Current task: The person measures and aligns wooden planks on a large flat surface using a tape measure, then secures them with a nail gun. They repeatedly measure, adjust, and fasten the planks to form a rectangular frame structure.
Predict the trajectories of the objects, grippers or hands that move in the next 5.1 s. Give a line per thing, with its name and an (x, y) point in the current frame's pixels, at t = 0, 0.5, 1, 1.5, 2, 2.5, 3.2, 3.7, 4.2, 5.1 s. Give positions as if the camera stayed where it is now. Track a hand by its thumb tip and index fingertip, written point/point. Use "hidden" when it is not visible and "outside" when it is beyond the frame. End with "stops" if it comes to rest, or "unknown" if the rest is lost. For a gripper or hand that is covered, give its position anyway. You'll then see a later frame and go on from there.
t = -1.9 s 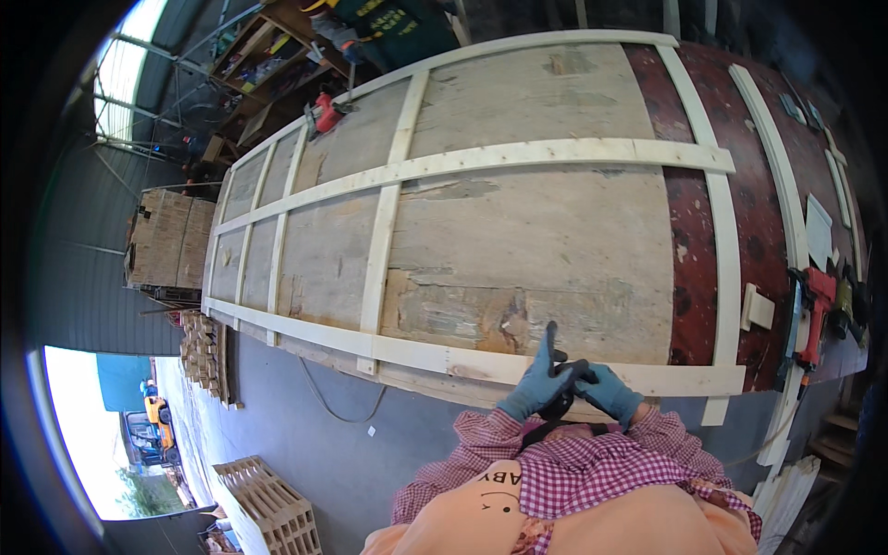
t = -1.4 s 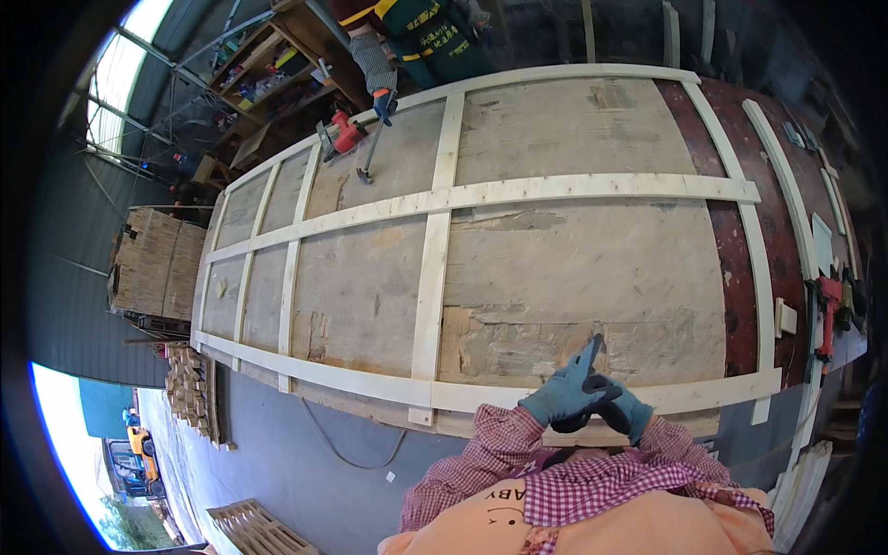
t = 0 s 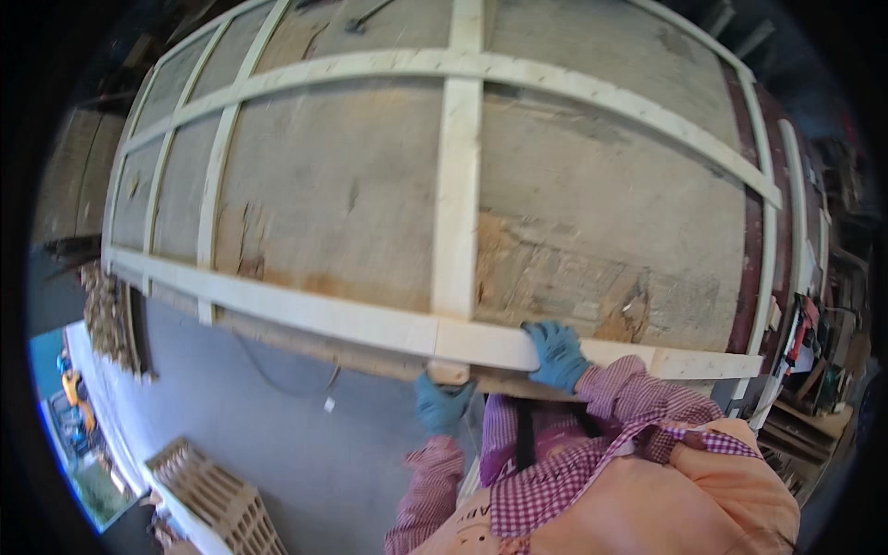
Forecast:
black tape measure with green blade: hidden hidden hidden hidden hidden hidden (489, 378) (566, 337) (606, 308) (639, 191)
short pale wooden plank: (463, 80) (520, 89) (584, 101) (619, 121) (597, 172) (602, 113) (596, 114) (605, 111) stops
left hand: (474, 382)/(434, 367) (536, 380)/(494, 363) (544, 382)/(500, 367) (575, 402)/(530, 378) (570, 396)/(534, 375) (562, 406)/(530, 385) (513, 381)/(499, 364) (565, 281)/(536, 253) (626, 290)/(596, 244) (645, 219)/(643, 151)
right hand: (533, 370)/(529, 327) (530, 367)/(532, 322) (530, 371)/(528, 325) (543, 344)/(552, 307) (595, 304)/(574, 288) (571, 309)/(552, 297) (564, 307)/(554, 298) (591, 309)/(571, 285) (607, 307)/(596, 292) (640, 179)/(637, 176)

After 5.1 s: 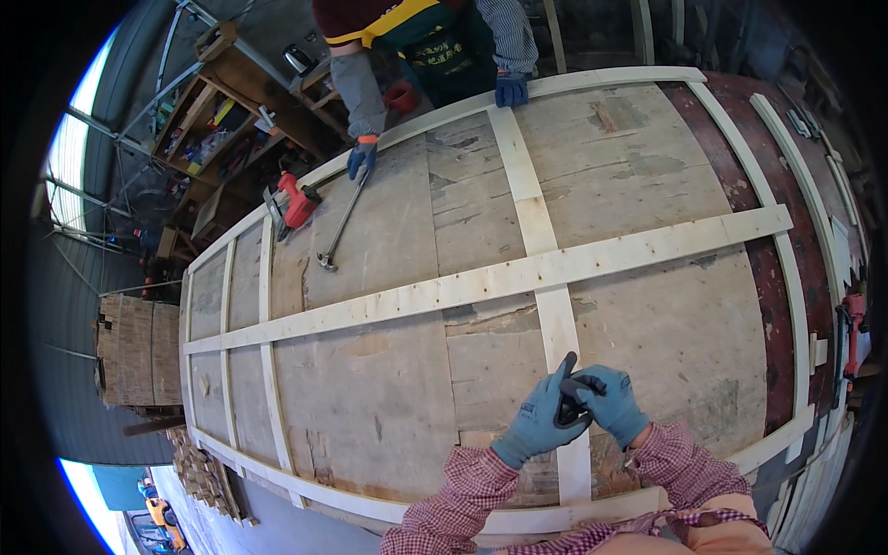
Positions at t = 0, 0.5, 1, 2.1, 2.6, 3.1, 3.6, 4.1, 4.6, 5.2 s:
black tape measure with green blade: (570, 402) (489, 364) (439, 297) (450, 231) stops
left hand: (584, 422)/(568, 356) (506, 382)/(507, 338) (441, 303)/(442, 305) (430, 239)/(430, 233) (437, 237)/(436, 235) (445, 233)/(441, 231) stops
right hand: (568, 392)/(569, 383) (621, 325)/(619, 316) (688, 226)/(676, 223) (635, 187)/(628, 188) (623, 198)/(633, 198) (639, 199)/(635, 194) (640, 193)/(638, 188) (636, 199)/(637, 192) stops

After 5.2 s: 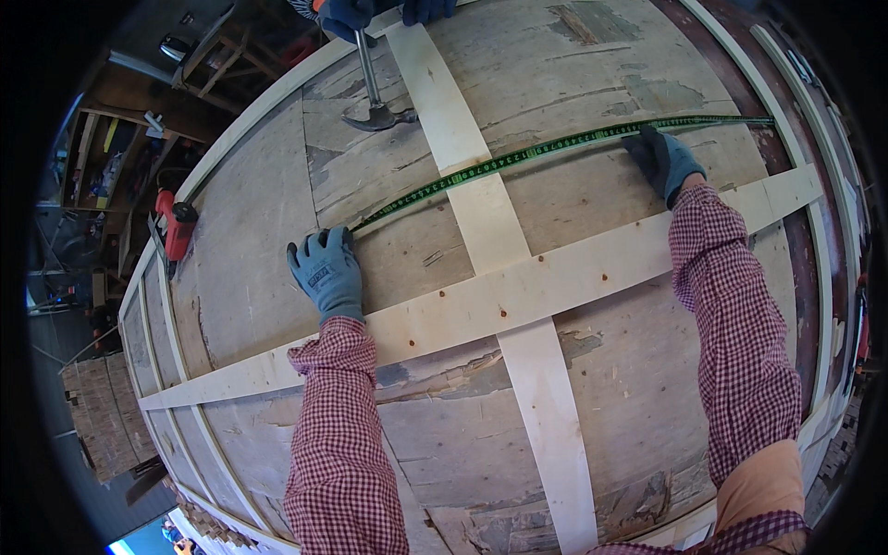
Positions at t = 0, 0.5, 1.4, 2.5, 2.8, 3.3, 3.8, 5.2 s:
right hand: (637, 145)/(636, 137) (634, 144)/(635, 134) (642, 143)/(640, 135) (639, 139)/(635, 133) (662, 132)/(647, 128) (517, 515)/(504, 511) (542, 541)/(536, 538) (661, 109)/(648, 124)

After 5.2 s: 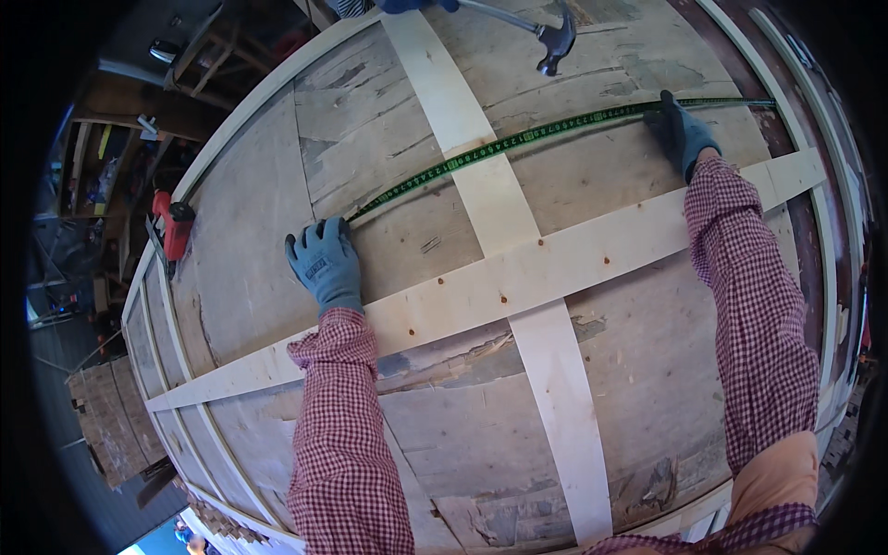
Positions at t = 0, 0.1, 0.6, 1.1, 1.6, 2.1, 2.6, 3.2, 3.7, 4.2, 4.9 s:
right hand: (661, 89)/(649, 104) (667, 94)/(658, 111) (670, 98)/(662, 105) (661, 106)/(668, 103) (656, 112)/(663, 95) (654, 108)/(664, 96) (656, 115)/(661, 101) stops

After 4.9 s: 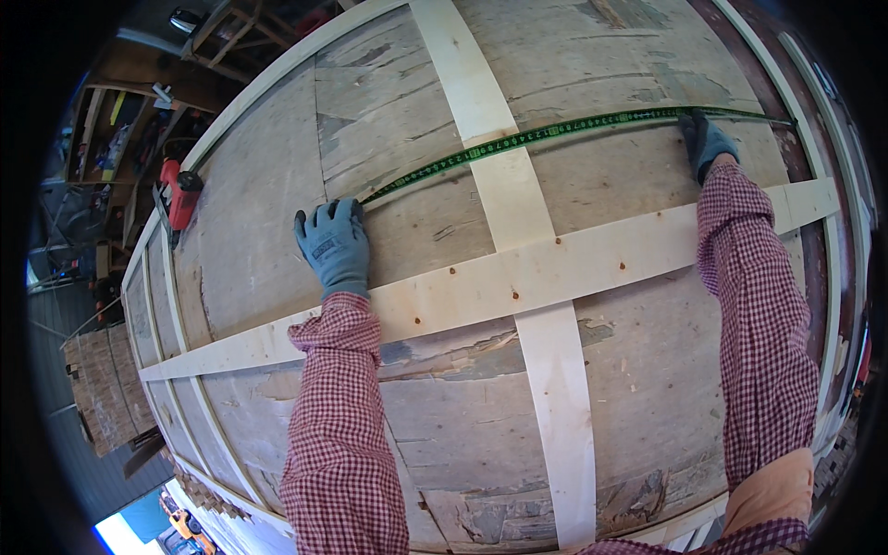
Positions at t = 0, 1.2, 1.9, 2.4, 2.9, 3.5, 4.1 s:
black tape measure with green blade: (348, 211) (348, 210) (336, 188) (341, 176) stops
left hand: (354, 206)/(349, 204) (355, 211)/(353, 206) (334, 191)/(335, 184) (348, 177)/(347, 172) stops
right hand: (681, 125)/(686, 109) (678, 128)/(686, 119) (676, 89)/(661, 92) (674, 103)/(672, 99) (676, 103)/(676, 90) (434, 255)/(436, 237) (457, 229)/(468, 221)

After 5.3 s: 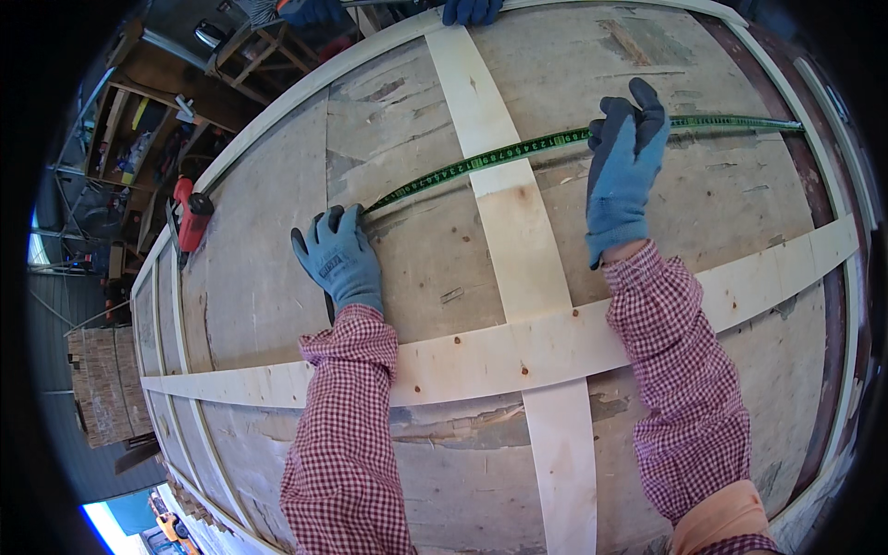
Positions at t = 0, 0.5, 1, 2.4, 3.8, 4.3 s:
right hand: (621, 108)/(634, 87) (611, 104)/(618, 85) stops

